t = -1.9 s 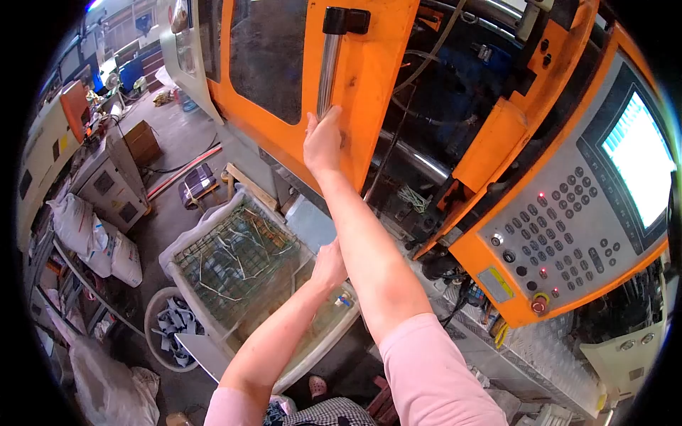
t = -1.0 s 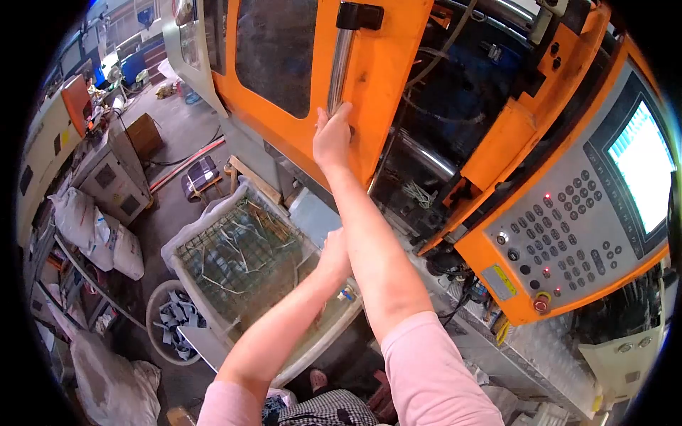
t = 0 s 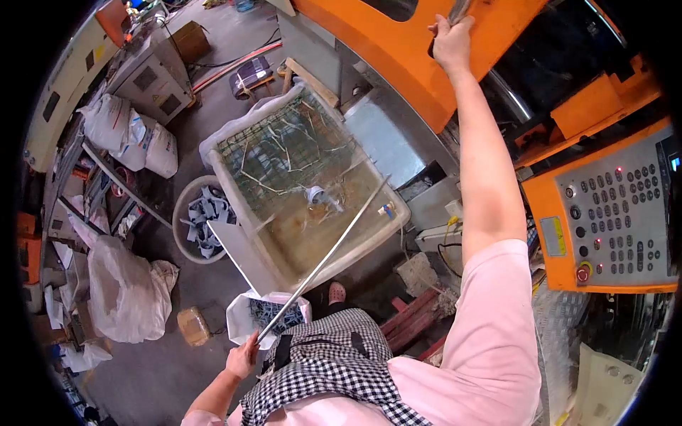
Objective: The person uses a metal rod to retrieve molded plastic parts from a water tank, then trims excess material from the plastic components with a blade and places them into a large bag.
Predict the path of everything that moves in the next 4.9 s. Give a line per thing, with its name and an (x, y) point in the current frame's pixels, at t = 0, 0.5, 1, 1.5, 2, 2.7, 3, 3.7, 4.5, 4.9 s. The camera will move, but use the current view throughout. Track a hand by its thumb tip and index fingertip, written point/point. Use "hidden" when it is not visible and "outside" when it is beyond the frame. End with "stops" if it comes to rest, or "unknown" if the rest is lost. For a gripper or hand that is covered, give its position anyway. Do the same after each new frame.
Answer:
orange sliding machine door: (416, 32) (452, 51) (480, 69) (492, 81) (498, 80) (494, 85) stops
long metal rod: (323, 261) (286, 270) (290, 261) (299, 265) (299, 265) (296, 269) (294, 268) (295, 261) (311, 246) (300, 257)
gray molded plastic part: (320, 197) (320, 197) (298, 212) (294, 203) (298, 199) (327, 211) (312, 210) (305, 215) (305, 189) (305, 185)
left hand: (258, 349)/(257, 334) (265, 326)/(262, 321) (285, 297)/(284, 294) (294, 312)/(293, 313) (286, 316)/(284, 315) (273, 313)/(271, 311) (280, 316)/(278, 314) (286, 298)/(284, 298) (312, 260)/(311, 262) (297, 285)/(295, 282)
right hand: (437, 16)/(450, 21) (473, 44)/(484, 50) (517, 89)/(523, 87) (533, 111)/(533, 108) (536, 109)/(524, 109) (568, 198)/(596, 197) (490, 193)/(509, 178) (471, 218)/(485, 202) (435, 245)/(440, 231) (405, 256)/(404, 247)

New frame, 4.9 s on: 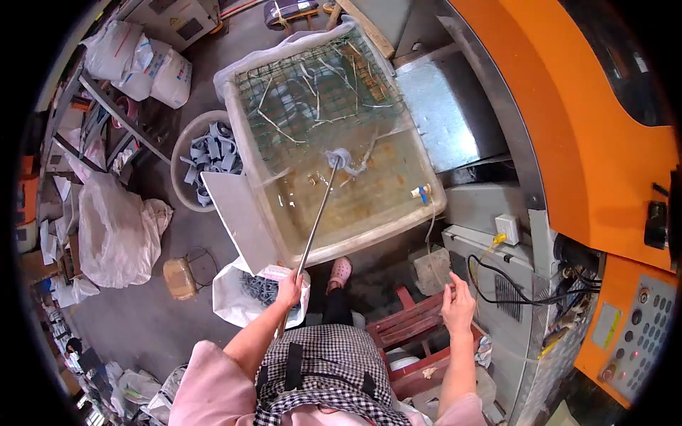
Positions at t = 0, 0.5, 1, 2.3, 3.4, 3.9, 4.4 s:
long metal rod: (311, 240) (313, 244) (323, 235) (319, 202) (298, 192) (291, 200) (287, 234)
left hand: (301, 276)/(299, 269) (294, 315)/(292, 305) (316, 273)/(313, 267) (320, 228)/(314, 222) (303, 215)/(294, 209) (298, 232)/(294, 234) (283, 275)/(281, 275)
right hand: (449, 287)/(452, 275) (436, 293)/(438, 283) (434, 296)/(435, 285) (410, 285)/(412, 274) (394, 291)/(397, 278) (387, 292)/(390, 279) (385, 295)/(390, 281)

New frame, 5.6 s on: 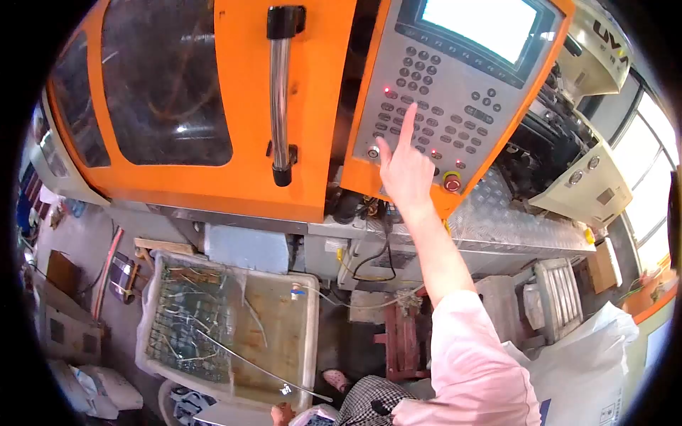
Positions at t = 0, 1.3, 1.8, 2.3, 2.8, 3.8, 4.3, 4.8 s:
orange sliding machine door: (213, 101) (154, 135) (160, 130) stops
small white sack of plastic scraps: (317, 417) (317, 417) (317, 417) (317, 417) (313, 419) outside outside outside
left hand: (287, 403)/(288, 404) outside unknown
right hand: (383, 143)/(421, 109) (240, 127)/(252, 123) unknown

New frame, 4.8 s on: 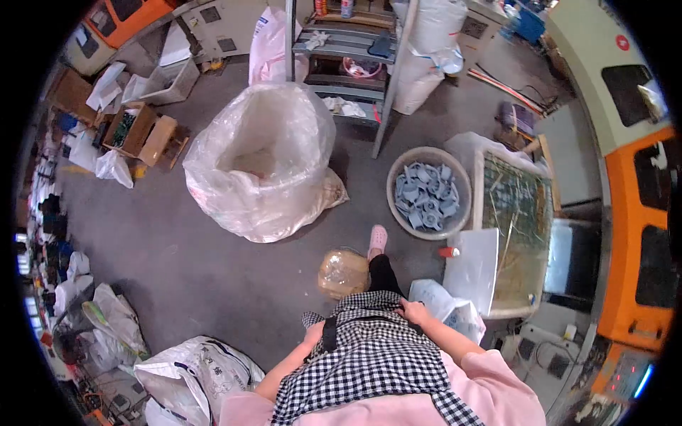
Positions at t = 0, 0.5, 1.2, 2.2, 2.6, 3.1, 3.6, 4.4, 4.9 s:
large plastic-lined bag: (261, 162) (261, 162) (259, 156) (285, 162) (283, 164) (286, 183) (280, 173) stops
gray plastic ring part with handle: hidden hidden hidden hidden hidden hidden (416, 189) (448, 191) (449, 196)
left hand: (326, 324)/(328, 322) (337, 289)/(330, 295) (312, 161)/(300, 145) (348, 173)/(335, 156) (344, 185)/(331, 168) (309, 221)/(298, 215) (327, 195)/(323, 184) (431, 184)/(427, 168) (438, 190)/(441, 182)
right hand: (393, 311)/(400, 302) (420, 278)/(421, 275) (381, 273)/(381, 276) (416, 231)/(417, 230) (341, 168)/(335, 163) (340, 175)/(335, 169) (409, 195)/(411, 190) (462, 203)/(453, 192) (462, 202)/(454, 193)

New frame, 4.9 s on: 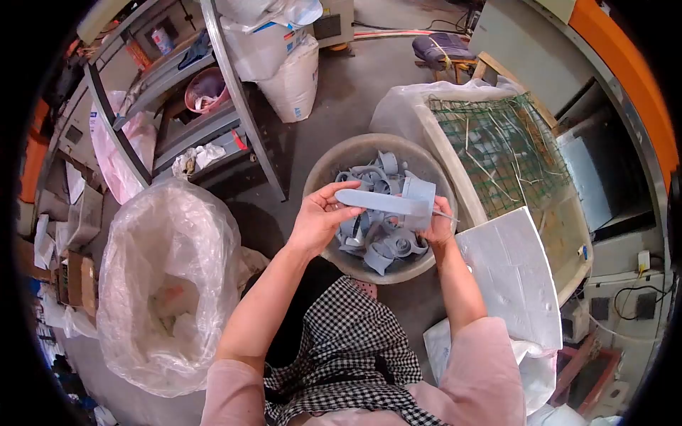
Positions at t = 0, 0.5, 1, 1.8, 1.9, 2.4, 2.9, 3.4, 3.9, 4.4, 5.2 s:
gray plastic ring part with handle: (400, 202) (403, 207) (396, 209) (359, 205) (355, 206) (358, 214) (360, 218) (357, 213) (357, 201) (319, 198) (322, 204)
left hand: (358, 208)/(358, 184) (353, 207)/(357, 193) (340, 203)/(345, 189) (366, 229)/(348, 205) (365, 231)/(346, 205) (369, 237)/(346, 221) (368, 238)/(350, 224) (363, 226)/(350, 218) (360, 233)/(347, 208) (317, 215)/(303, 194) (320, 217)/(309, 203)
right hand: (435, 195)/(409, 188) (438, 197)/(416, 189) (426, 209)/(415, 191) (373, 212)/(382, 201) (373, 212)/(380, 203) (374, 222)/(380, 216) (373, 226)/(381, 220) (391, 241)/(390, 242) (375, 261)/(380, 255) (374, 261)/(376, 243) (357, 248)/(358, 233)

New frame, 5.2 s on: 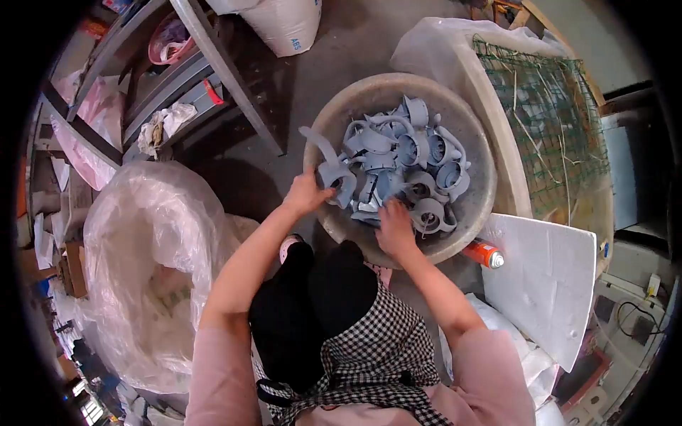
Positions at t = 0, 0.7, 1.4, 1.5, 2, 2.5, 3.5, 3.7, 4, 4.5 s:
gray plastic ring part with handle: (334, 174) (316, 177) (390, 190) (390, 180) (430, 143) (470, 240) (497, 242) (495, 233) (482, 237) (463, 238)
left hand: (331, 193)/(315, 171) (315, 195)/(300, 176) (356, 210)/(340, 197) (360, 193)/(344, 189) (407, 185)/(397, 168) (453, 221)/(481, 239) (459, 294)/(484, 269) (476, 294)/(469, 270) (448, 278)/(422, 264) (412, 262)/(410, 253)
right hand: (378, 227)/(380, 209) (346, 192)/(340, 178) (405, 207)/(403, 199) (407, 207)/(403, 195) (419, 237)/(413, 225) (509, 197)/(473, 191) (532, 214)/(502, 197) (529, 216)/(503, 194) (531, 232)/(513, 210) (480, 233)/(476, 191)

